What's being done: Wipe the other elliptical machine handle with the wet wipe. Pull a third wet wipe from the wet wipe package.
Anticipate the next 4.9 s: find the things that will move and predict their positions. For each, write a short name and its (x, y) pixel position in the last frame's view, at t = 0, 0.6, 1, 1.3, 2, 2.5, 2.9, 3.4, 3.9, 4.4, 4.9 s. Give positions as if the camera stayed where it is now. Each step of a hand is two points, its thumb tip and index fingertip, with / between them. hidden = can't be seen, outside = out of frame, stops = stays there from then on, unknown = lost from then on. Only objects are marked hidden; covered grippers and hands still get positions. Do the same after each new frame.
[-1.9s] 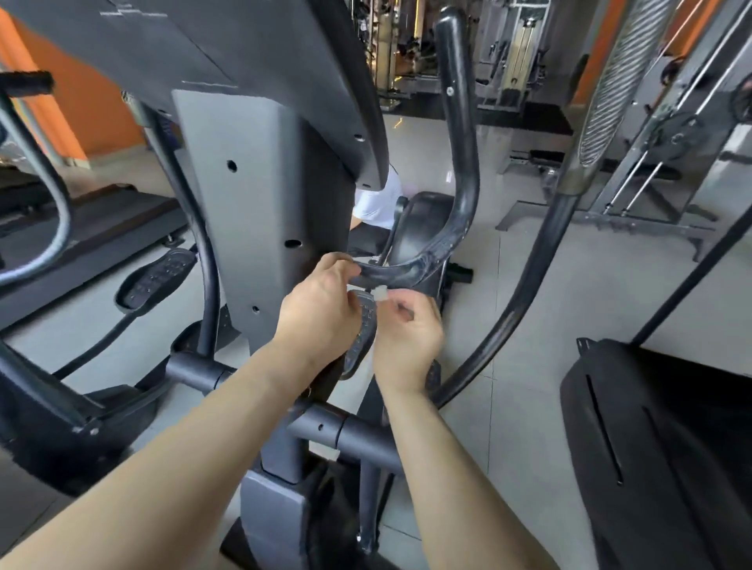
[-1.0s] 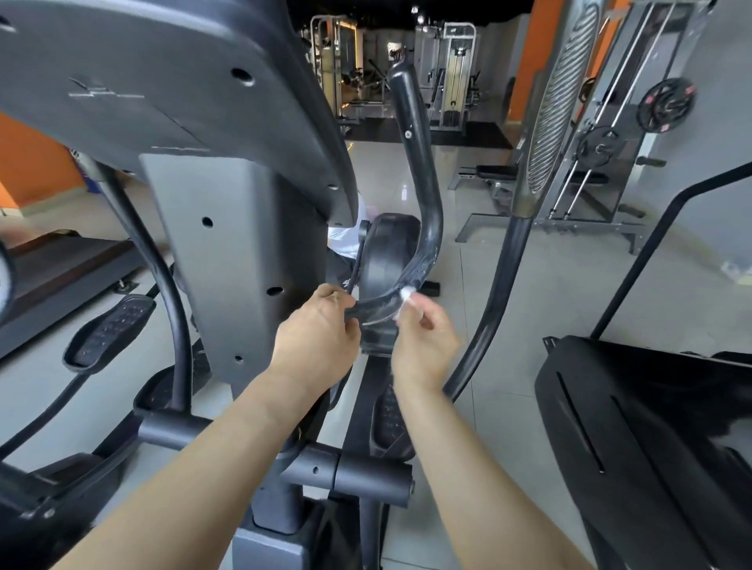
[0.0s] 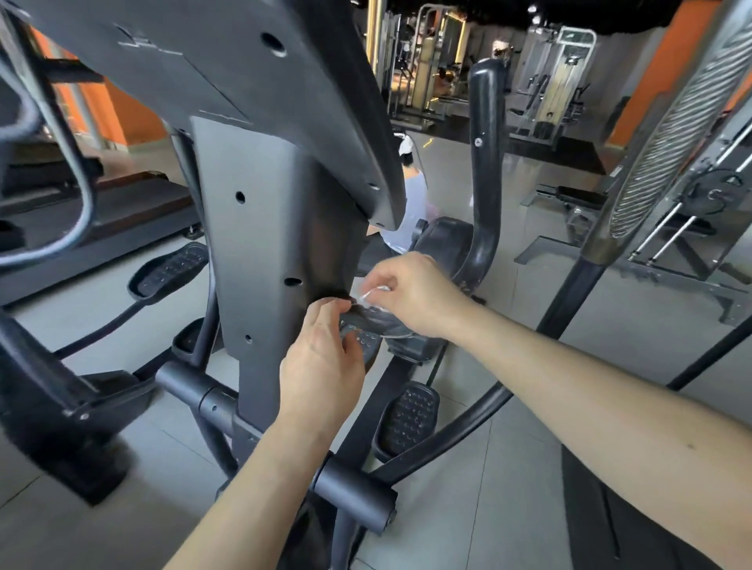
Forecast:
crumpled white wet wipe: (372, 293) (369, 301) (425, 293) (461, 280) (441, 363) (610, 411) (621, 345) (559, 285) (550, 216) (539, 173) (499, 153)
left hand: (343, 331)/(347, 304) (344, 332)/(350, 304) (385, 319)/(392, 300) (394, 316)/(402, 299) (431, 341)/(441, 323) (591, 428)/(607, 405) (593, 348)/(594, 344) (553, 280)/(554, 288) (546, 214)/(548, 219) (539, 169)/(534, 173) (498, 155)/(496, 155)
right hand: (369, 293)/(363, 292) (363, 302)/(354, 304) (452, 297)/(428, 294) (480, 289)/(457, 278) (447, 370)/(449, 369) (614, 414)/(616, 415) (625, 359)/(625, 349) (562, 294)/(561, 284) (555, 217)/(551, 214) (542, 174)/(539, 174) (502, 155)/(501, 151)

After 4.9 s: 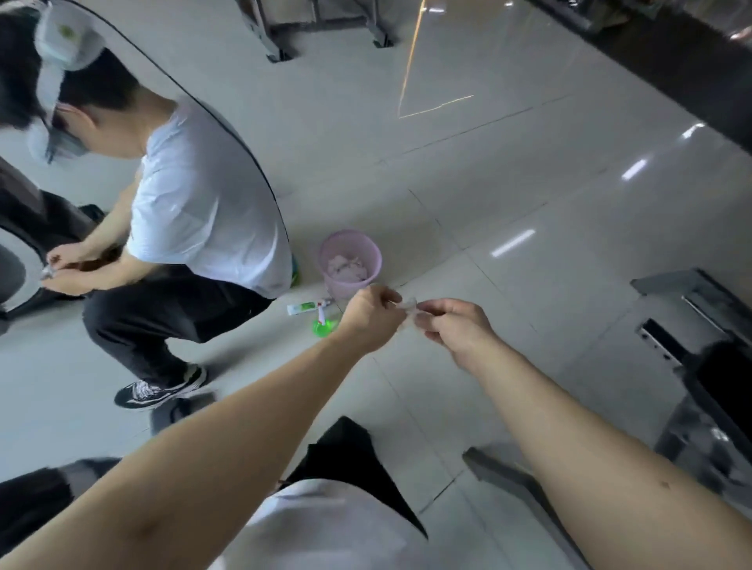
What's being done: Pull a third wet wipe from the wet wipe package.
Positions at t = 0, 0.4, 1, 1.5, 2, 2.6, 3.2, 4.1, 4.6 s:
crumpled white wet wipe: (409, 310) (454, 165) (402, 95) (332, 115) (322, 132) (312, 218) (317, 235) (330, 223) (338, 216)
small green bucket: (294, 274) (294, 274) (294, 274) (294, 274) (294, 274) (294, 274) (294, 247) (328, 210) (328, 210)
blue wet wipe package: hidden (290, 267) (290, 267) (290, 267) (290, 267) (290, 267) (301, 256) (319, 227) (320, 223)
left hand: (398, 315)/(400, 304) (446, 168)/(451, 158) (407, 91)/(409, 86) (332, 108)/(326, 115) (321, 128)/(317, 133) (311, 216)/(310, 218) (315, 233)/(314, 234) (322, 225)/(326, 220) (327, 221)/(333, 217)
right hand: (415, 322)/(417, 309) (457, 168)/(457, 162) (402, 101)/(402, 94) (329, 115)/(328, 114) (318, 126)/(320, 132) (301, 221)/(303, 218) (293, 245)/(295, 247) (315, 228)/(312, 227) (309, 216)/(308, 212)

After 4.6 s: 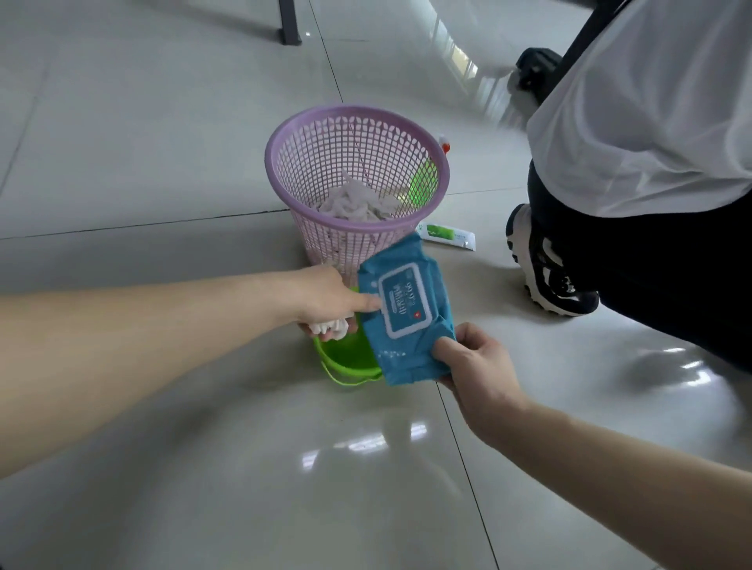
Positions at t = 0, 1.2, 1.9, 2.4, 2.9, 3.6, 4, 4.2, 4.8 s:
crumpled white wet wipe: (330, 328) hidden hidden hidden hidden (342, 355) (342, 360) (340, 353) hidden
blue wet wipe package: (405, 308) (359, 320) (385, 317) (381, 306) (380, 313) (392, 307) (399, 293) (398, 287) (392, 292)
left hand: (382, 301)/(350, 330) (372, 307)/(332, 326) (357, 331)/(342, 335) (364, 310)/(352, 308) (366, 318)/(361, 317) (382, 328)/(371, 324) (378, 327)/(363, 329) (370, 317)/(358, 324) (360, 316)/(363, 315)
right hand: (435, 354)/(442, 354) (379, 313)/(367, 320) (407, 329)/(394, 325) (395, 323)/(386, 330) (378, 328)/(395, 352) (386, 328)/(396, 336) (400, 315)/(410, 322) (410, 299)/(418, 301) (391, 313)/(393, 314)

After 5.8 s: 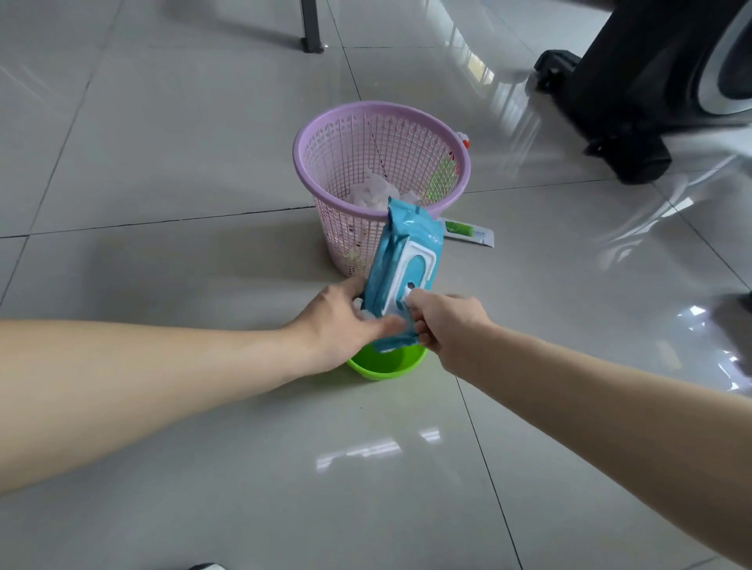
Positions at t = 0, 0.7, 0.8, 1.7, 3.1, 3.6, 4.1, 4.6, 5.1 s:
crumpled white wet wipe: hidden (354, 317) (354, 317) hidden hidden hidden hidden hidden (371, 269)
blue wet wipe package: (404, 274) (386, 265) (383, 264) (370, 325) (377, 320) (377, 326) (362, 321) (366, 321) (370, 321)
fresh white wet wipe: (408, 295) (414, 278) (412, 277) (392, 294) (408, 292) (405, 290) (395, 282) (398, 275) (415, 274)
left hand: (406, 321)/(390, 303) (387, 285)/(379, 283) (386, 285)/(378, 281) (393, 300)/(378, 284) (399, 309)/(368, 288) (396, 312)/(368, 297) (382, 303)/(364, 288) (385, 303)/(364, 291) (416, 296)/(384, 276)
right hand: (405, 305)/(412, 312) (417, 278)/(419, 281) (412, 275)/(414, 280) (405, 300)/(410, 301) (422, 276)/(409, 270) (418, 269)/(403, 258) (387, 304)/(395, 286) (402, 262)/(402, 274) (400, 293)/(404, 283)

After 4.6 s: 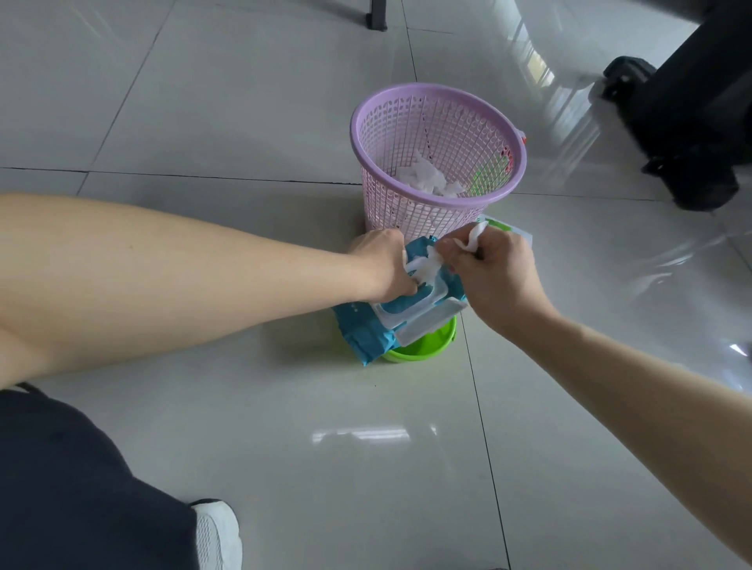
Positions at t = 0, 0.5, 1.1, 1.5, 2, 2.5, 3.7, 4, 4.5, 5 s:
fresh white wet wipe: (439, 259) (456, 261) (434, 272) (439, 270) (454, 266) (455, 276) (429, 273) (438, 301) (459, 270) (447, 273)
left hand: (420, 285)/(401, 270) (455, 281)/(424, 258) (423, 282)/(411, 266) (457, 268)/(416, 254) (436, 284)/(418, 262) (439, 285)/(417, 263) (442, 251)/(393, 249) (436, 269)/(397, 253) (439, 294)/(410, 266) (436, 266)/(404, 248)
right hand: (445, 246)/(444, 258) (437, 277)/(443, 267) (454, 263)/(442, 253) (454, 259)/(447, 261) (487, 236)/(477, 240) (481, 223)/(476, 235) (464, 293)/(455, 297) (458, 297)/(429, 292) (482, 269)/(458, 265) (460, 257)/(462, 270)

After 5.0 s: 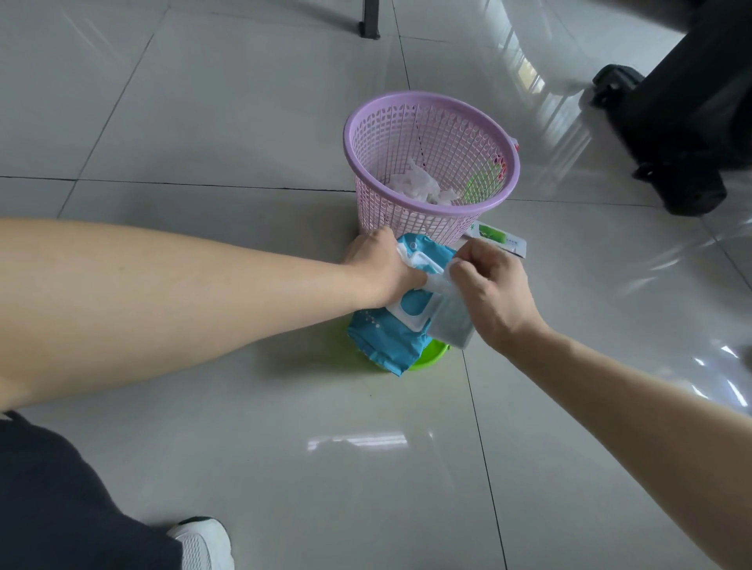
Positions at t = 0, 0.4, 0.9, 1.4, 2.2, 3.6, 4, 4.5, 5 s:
crumpled white wet wipe: hidden hidden (399, 251) (388, 242) (382, 235) (391, 234) (385, 256) (390, 246) (385, 245)
blue wet wipe package: (405, 304) (405, 302) (407, 302) (388, 293) (382, 286) (367, 298) (390, 277) (414, 284) (402, 288)
fresh white wet wipe: (442, 283) (447, 285) (444, 282) (437, 281) (433, 279) (413, 298) (426, 284) (448, 266) (444, 330)
left hand: (430, 276)/(398, 257) (423, 266)/(393, 248) (438, 276)/(404, 256) (412, 266)/(382, 238) (400, 259)/(377, 231) (400, 251)/(397, 250) (420, 238)/(384, 249) (408, 271)/(405, 265) (405, 271)/(399, 265)
right hand: (454, 267)/(457, 280) (455, 288)/(431, 280) (456, 290)/(443, 270) (458, 288)/(444, 257) (419, 290)/(437, 278) (411, 306)/(401, 294) (420, 280)/(423, 268) (431, 266)/(425, 272) (419, 323)/(395, 301)

